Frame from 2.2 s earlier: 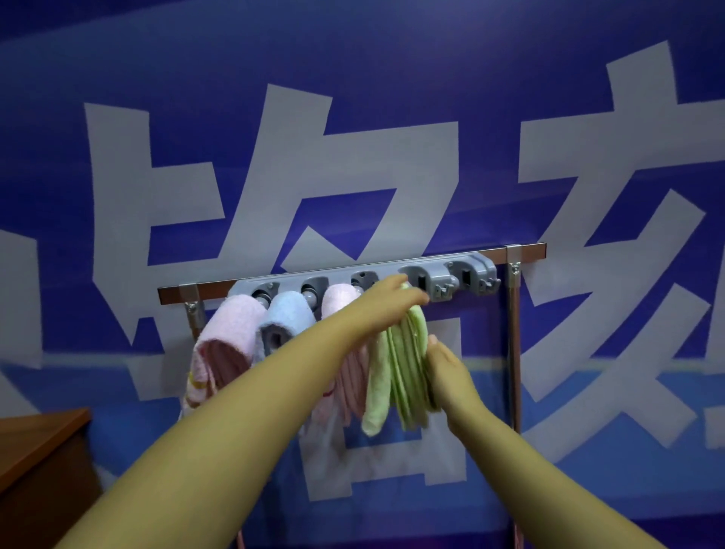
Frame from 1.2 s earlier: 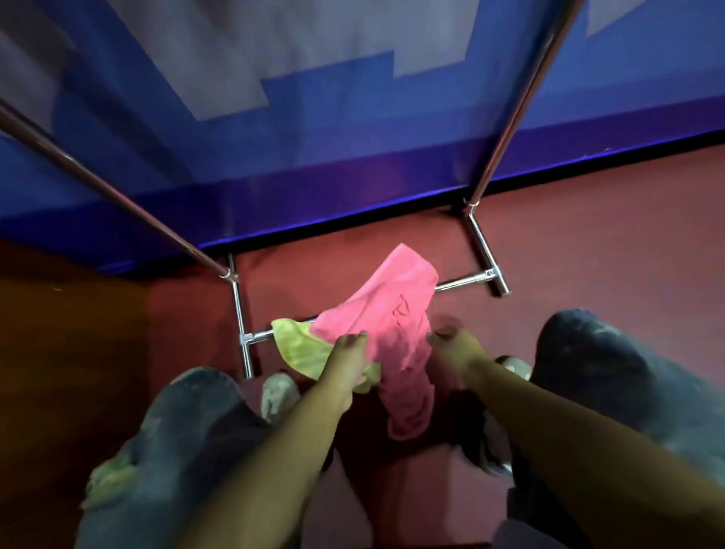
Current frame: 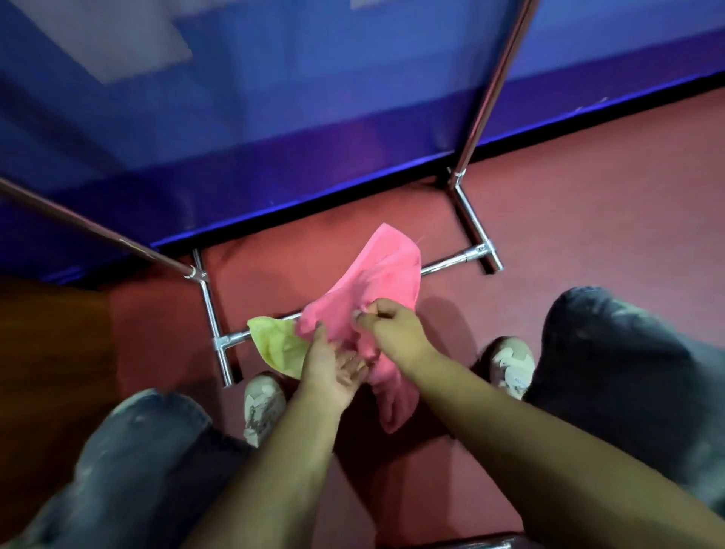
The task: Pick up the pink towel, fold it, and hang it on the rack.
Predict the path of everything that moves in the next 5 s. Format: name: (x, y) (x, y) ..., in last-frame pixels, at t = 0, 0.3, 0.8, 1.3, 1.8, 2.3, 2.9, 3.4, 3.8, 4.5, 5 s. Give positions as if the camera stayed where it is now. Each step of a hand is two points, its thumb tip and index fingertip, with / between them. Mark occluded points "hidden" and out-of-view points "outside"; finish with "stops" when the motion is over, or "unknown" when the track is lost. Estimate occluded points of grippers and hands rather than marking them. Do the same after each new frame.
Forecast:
bright pink towel: (374, 308) (343, 410) hidden hidden hidden hidden hidden hidden hidden hidden hidden
left hand: (325, 319)/(353, 328) (305, 315)/(320, 323) unknown
right hand: (356, 318)/(366, 325) (332, 350)/(356, 393) unknown

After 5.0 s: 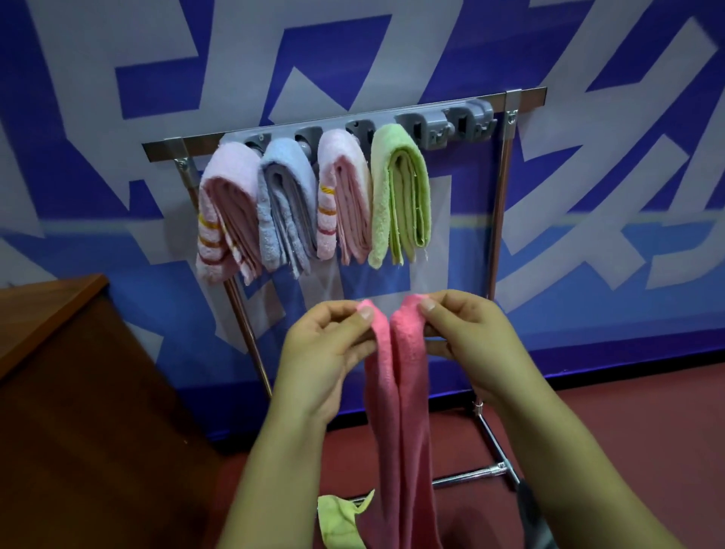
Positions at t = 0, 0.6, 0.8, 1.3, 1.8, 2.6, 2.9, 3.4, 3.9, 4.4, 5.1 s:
bright pink towel: (399, 430) (396, 438) (406, 438) (405, 423) (405, 398) (402, 385) (395, 398) (406, 403) (406, 411) (405, 412) (397, 408)
left hand: (370, 311)/(370, 309) (393, 318)/(395, 312) (392, 318)/(394, 316) (376, 318)/(378, 296) (368, 371)/(350, 360) (294, 301)/(277, 284) (288, 294)/(274, 292) (372, 304)/(360, 302) (392, 308)/(394, 303) (381, 306)/(398, 290) (384, 352)/(375, 308)
right hand: (417, 300)/(404, 310) (396, 312)/(383, 308) (399, 309)/(382, 303) (411, 296)/(396, 297) (450, 260)/(433, 272) (490, 239)/(473, 245) (500, 261)/(470, 265) (416, 286)/(406, 290) (396, 304)/(384, 288) (391, 315)/(389, 275) (407, 309)/(393, 295)

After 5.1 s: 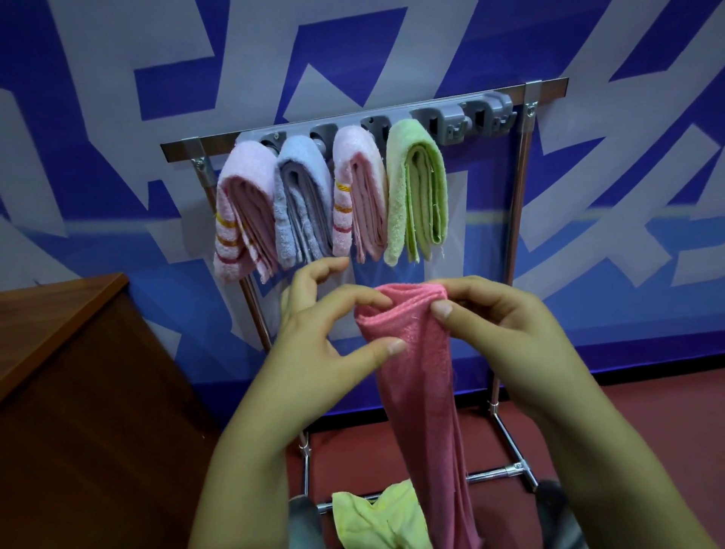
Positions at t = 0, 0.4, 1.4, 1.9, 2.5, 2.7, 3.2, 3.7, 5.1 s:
bright pink towel: (419, 408) (422, 410) (412, 419) (396, 381) (391, 369) (392, 366) (385, 365) (387, 379) (423, 400)
left hand: (407, 351)/(396, 306) (399, 320)/(380, 316) (416, 280)/(409, 266) (389, 221)/(388, 207) (379, 188)/(374, 179) (376, 181)/(372, 172) (347, 180)/(340, 172) (363, 180)/(352, 181) (414, 370)/(368, 278)
right hand: (429, 307)/(414, 293) (444, 299)/(426, 288) (420, 341)/(407, 296) (417, 391)/(410, 375) (431, 385)/(416, 383) (418, 391)/(419, 397) (423, 391)/(433, 391) (408, 413)/(378, 417) (452, 290)/(430, 251)

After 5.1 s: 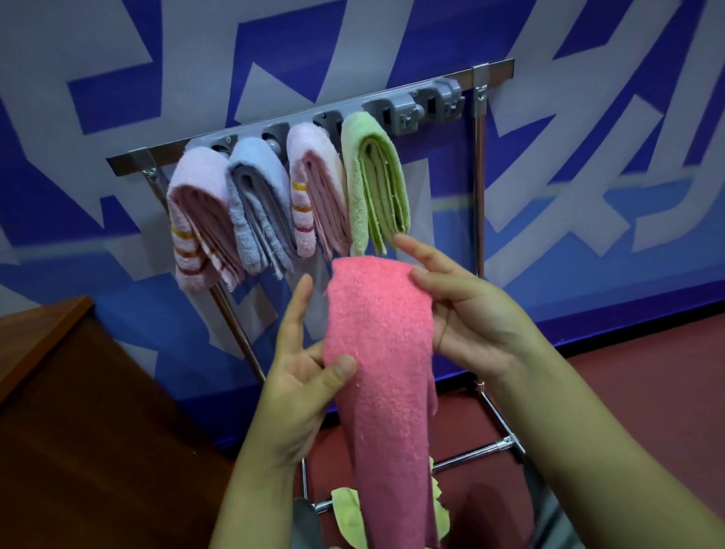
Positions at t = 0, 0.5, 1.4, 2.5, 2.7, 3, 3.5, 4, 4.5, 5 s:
bright pink towel: (385, 391) (391, 393) (388, 387) (383, 378) (382, 380) (392, 367) (366, 358) (398, 314) (465, 217) (460, 130)
left hand: (370, 363)/(323, 276) (374, 315)/(363, 248) (365, 289)/(346, 231) (368, 260)/(355, 215) (347, 260)/(303, 219) (345, 278)/(298, 231) (349, 243)/(346, 223) (374, 190)/(374, 171) (433, 110)/(411, 102) (489, 84)/(434, 75)
right hand: (406, 279)/(382, 243) (435, 277)/(418, 233) (405, 293)/(405, 220) (397, 301)/(410, 228) (384, 288)/(381, 265) (376, 263)/(375, 244) (381, 282)/(366, 210) (403, 245)/(385, 220) (440, 78)/(427, 60) (431, 5)/outside

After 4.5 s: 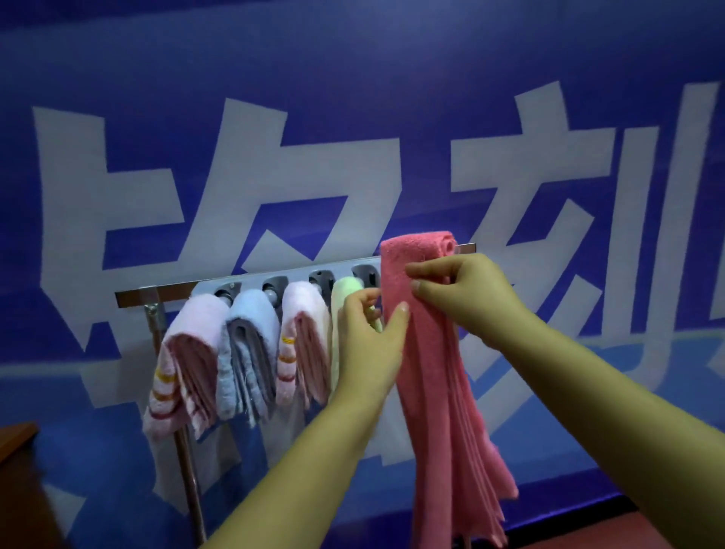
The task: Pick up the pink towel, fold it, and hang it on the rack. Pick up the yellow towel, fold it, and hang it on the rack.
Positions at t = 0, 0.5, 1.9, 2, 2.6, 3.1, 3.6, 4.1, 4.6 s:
bright pink towel: (436, 391) (432, 303) (417, 276) (417, 284) (394, 339) (404, 328) stops
left hand: (407, 300)/(390, 293) (453, 278)/(411, 261) (399, 291)/(395, 260) (397, 293)/(399, 265) (395, 292)/(410, 277) (392, 377)/(396, 376) outside outside outside
right hand: (412, 281)/(403, 265) (408, 221)/(393, 211) (452, 228)/(449, 217) (463, 247)/(459, 238) (422, 345)/(419, 336) (425, 360)/(411, 371) outside outside outside

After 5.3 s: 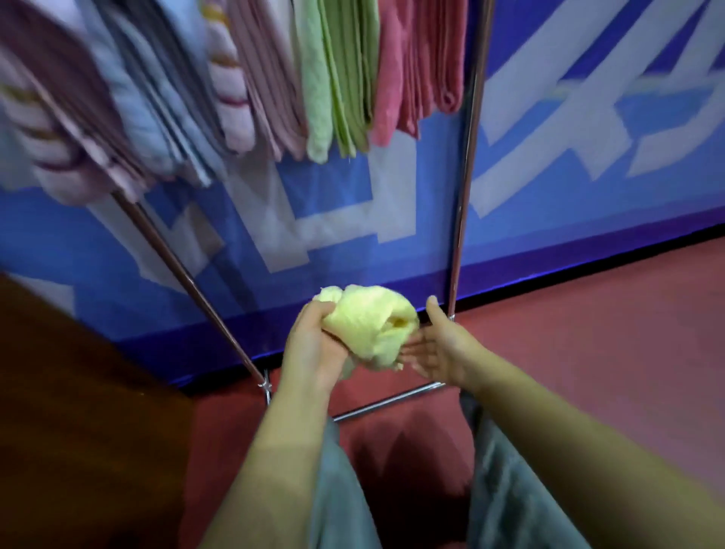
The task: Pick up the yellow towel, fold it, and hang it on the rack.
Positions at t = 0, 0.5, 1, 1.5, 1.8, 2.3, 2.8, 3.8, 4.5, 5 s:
yellow towel: (368, 325) (377, 339) (402, 334) (406, 353) (398, 307) (371, 314) (373, 341) (346, 358) (382, 313) (392, 282)
left hand: (337, 306)/(341, 292) (344, 303)/(327, 290) (270, 232)/(287, 242) (350, 284)/(335, 268) (271, 318)/(267, 318) (94, 236)/(104, 233) (221, 209)/(214, 214) (327, 193)/(347, 134) (314, 266)/(282, 257) (118, 124)/(189, 135)
right hand: (428, 296)/(401, 343) (402, 309)/(405, 319) (390, 157)/(359, 175) (384, 149)/(358, 144) (500, 66)/(483, 58) (547, 94)/(522, 105) (474, 112)/(466, 130) (327, 163)/(305, 134) (438, 24)/(397, 79) outside

